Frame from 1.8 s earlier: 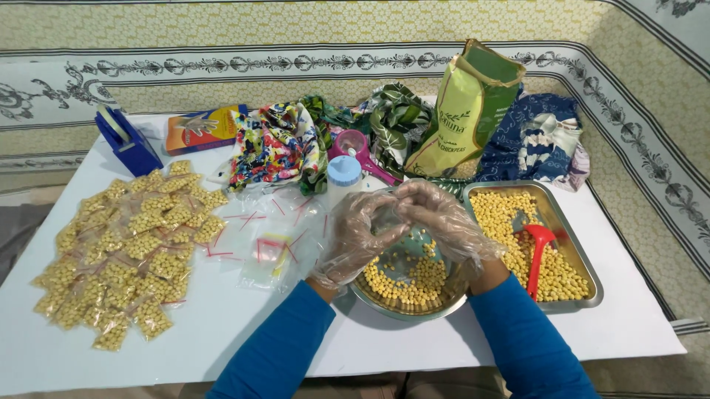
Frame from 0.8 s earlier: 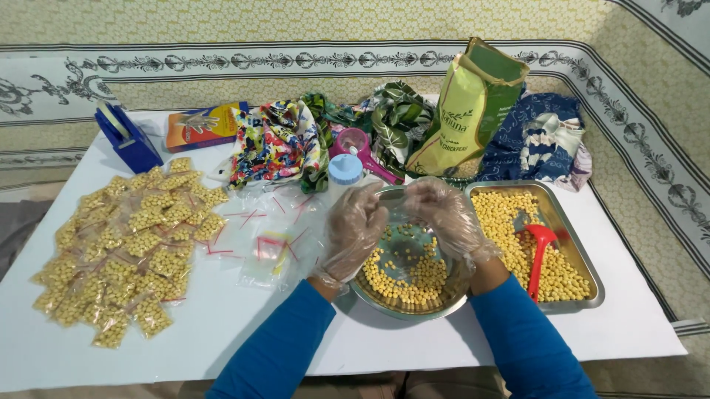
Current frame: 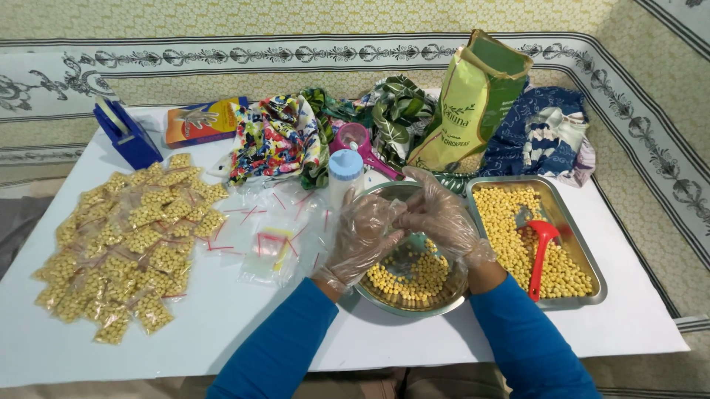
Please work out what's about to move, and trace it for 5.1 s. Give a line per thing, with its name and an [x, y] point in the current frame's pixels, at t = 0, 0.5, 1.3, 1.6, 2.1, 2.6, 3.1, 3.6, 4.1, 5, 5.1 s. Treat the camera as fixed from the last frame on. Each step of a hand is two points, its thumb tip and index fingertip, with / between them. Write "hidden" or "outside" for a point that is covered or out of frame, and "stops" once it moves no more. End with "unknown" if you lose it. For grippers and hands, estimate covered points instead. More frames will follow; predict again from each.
left hand: [401, 233]/[403, 207] [406, 213]/[393, 182] [420, 228]/[410, 191] [421, 234]/[413, 195] [426, 233]/[415, 195] [426, 237]/[414, 200] [416, 217]/[406, 188] [414, 211]/[414, 192] [424, 232]/[417, 199] [431, 239]/[423, 203] [432, 236]/[422, 202]
right hand: [399, 224]/[401, 171] [400, 234]/[408, 223] [418, 298]/[412, 246] [418, 275]/[423, 250] [433, 212]/[423, 207] [417, 204]/[403, 198] [407, 245]/[413, 222] [400, 283]/[405, 243] [430, 266]/[430, 257] [410, 202]/[399, 199] [410, 203]/[398, 199]

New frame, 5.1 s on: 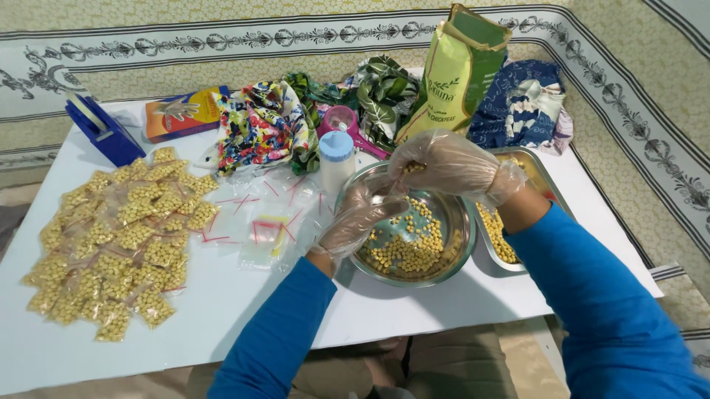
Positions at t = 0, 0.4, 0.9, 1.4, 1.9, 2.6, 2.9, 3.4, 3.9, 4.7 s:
left hand: [423, 208]/[410, 177] [422, 207]/[415, 178] [401, 183]/[397, 163] [397, 186]/[399, 167] [410, 202]/[407, 172] [419, 200]/[417, 175] [413, 199]/[407, 175] [407, 196]/[409, 168] [411, 203]/[404, 178] [410, 193]/[403, 174]
right hand: [399, 177]/[387, 174] [395, 179]/[382, 173] [416, 272]/[403, 215] [416, 247]/[403, 239] [414, 177]/[406, 171] [409, 176]/[395, 173] [407, 176]/[395, 173] [399, 185]/[402, 175] [406, 191]/[405, 181] [407, 183]/[408, 179]

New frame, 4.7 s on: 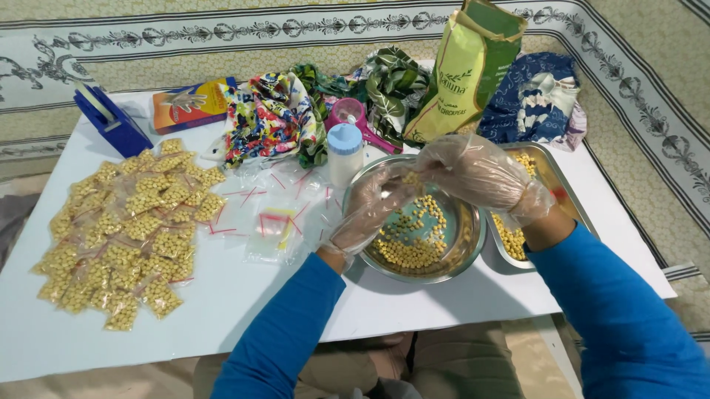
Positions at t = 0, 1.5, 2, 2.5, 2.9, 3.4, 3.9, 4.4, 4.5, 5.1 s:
small clear zip bag: [408, 183] [392, 204] [285, 242] [197, 251] [194, 223] [190, 221] stops
left hand: [423, 188]/[414, 168] [391, 201]/[389, 198] [269, 251]/[270, 248] [152, 262]/[161, 267] [166, 243]/[141, 216] [180, 237]/[161, 221] [246, 210]/[232, 189] [241, 204]/[236, 195] [249, 204]/[242, 197] [236, 206]/[230, 198]
right hand: [419, 176]/[420, 173] [390, 204]/[388, 184] [273, 245]/[278, 233] [188, 246]/[197, 245] [183, 212]/[201, 208] [159, 238]/[163, 225] [254, 189]/[242, 176] [261, 198]/[248, 178] [262, 195]/[252, 177] [262, 194]/[263, 181]

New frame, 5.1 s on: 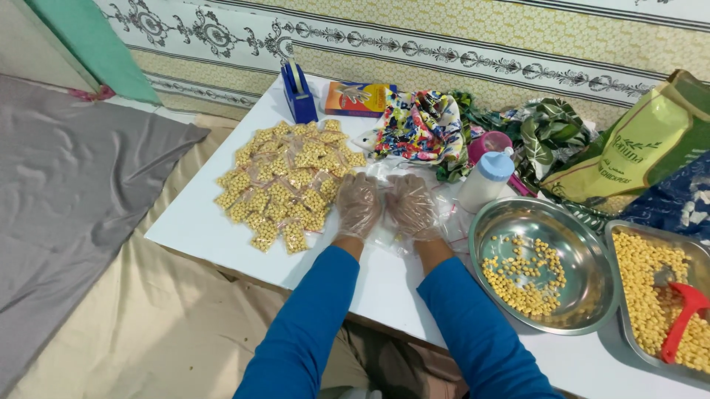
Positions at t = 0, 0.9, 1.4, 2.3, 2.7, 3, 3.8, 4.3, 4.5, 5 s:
small clear zip bag: hidden hidden hidden [396, 190] [489, 195] [557, 215] [560, 226] [549, 228] [548, 227] [555, 228]
left hand: [373, 193]/[371, 185] [375, 197]/[374, 189] [377, 201]/[379, 188] [398, 174]/[395, 173] [490, 184]/[487, 181] [567, 199]/[558, 193] [565, 215]/[554, 212] [551, 211]/[542, 221] [545, 211]/[537, 222] [569, 219]/[561, 225]
right hand: [385, 192]/[390, 182] [383, 197]/[386, 192] [387, 193]/[395, 194] [390, 182]/[395, 178] [502, 178]/[495, 175] [571, 199]/[569, 192] [564, 217]/[563, 212] [556, 226]/[559, 214] [551, 227]/[554, 211] [551, 220]/[549, 218]

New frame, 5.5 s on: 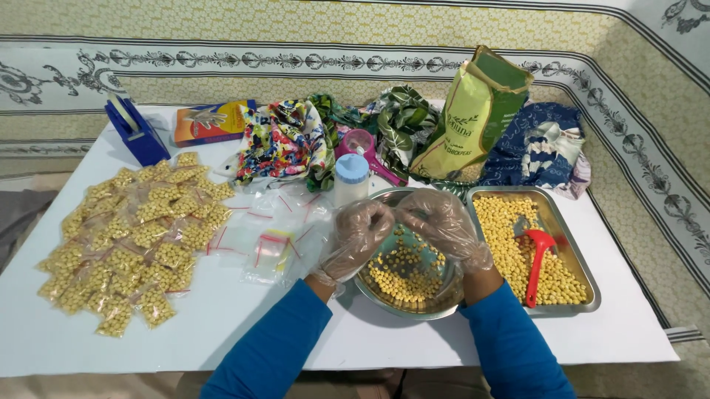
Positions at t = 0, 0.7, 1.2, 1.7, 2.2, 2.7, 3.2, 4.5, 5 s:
small clear zip bag: [395, 222] [392, 217] [397, 214] [394, 222] [393, 225] [383, 222] [395, 233] stops
left hand: [394, 214]/[391, 221] [410, 232]/[395, 196] [394, 219]/[390, 198] [406, 243]/[404, 213] [405, 234]/[396, 213] [406, 225]/[390, 198] [422, 239]/[411, 211] [431, 245]/[414, 216] [426, 245]/[414, 215]
right hand: [393, 213]/[394, 206] [399, 214]/[397, 209] [405, 219]/[403, 209] [395, 231]/[398, 212] [401, 220]/[401, 203] [368, 286]/[382, 261] [418, 266]/[421, 245] [416, 227]/[403, 219] [408, 225]/[398, 213]

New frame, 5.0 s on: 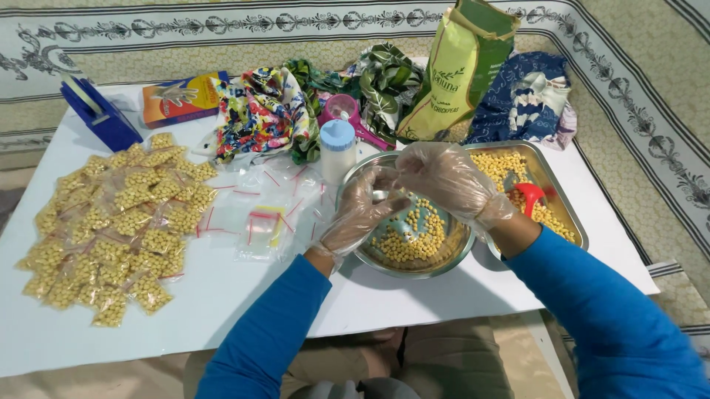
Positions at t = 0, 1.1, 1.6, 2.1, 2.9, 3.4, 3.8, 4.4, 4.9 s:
left hand: [415, 201]/[400, 173] [406, 186]/[392, 167] [410, 198]/[395, 173] [408, 203]/[396, 178] [406, 199]/[393, 180] [403, 199]/[391, 179] [391, 193]/[388, 167] stops
right hand: [394, 182]/[384, 171] [395, 203]/[400, 196] [402, 240]/[411, 219] [416, 240]/[411, 232] [394, 185]/[384, 177] [389, 177]/[379, 170] [386, 192]/[383, 167] [393, 174]/[388, 157] [381, 171]/[379, 155]

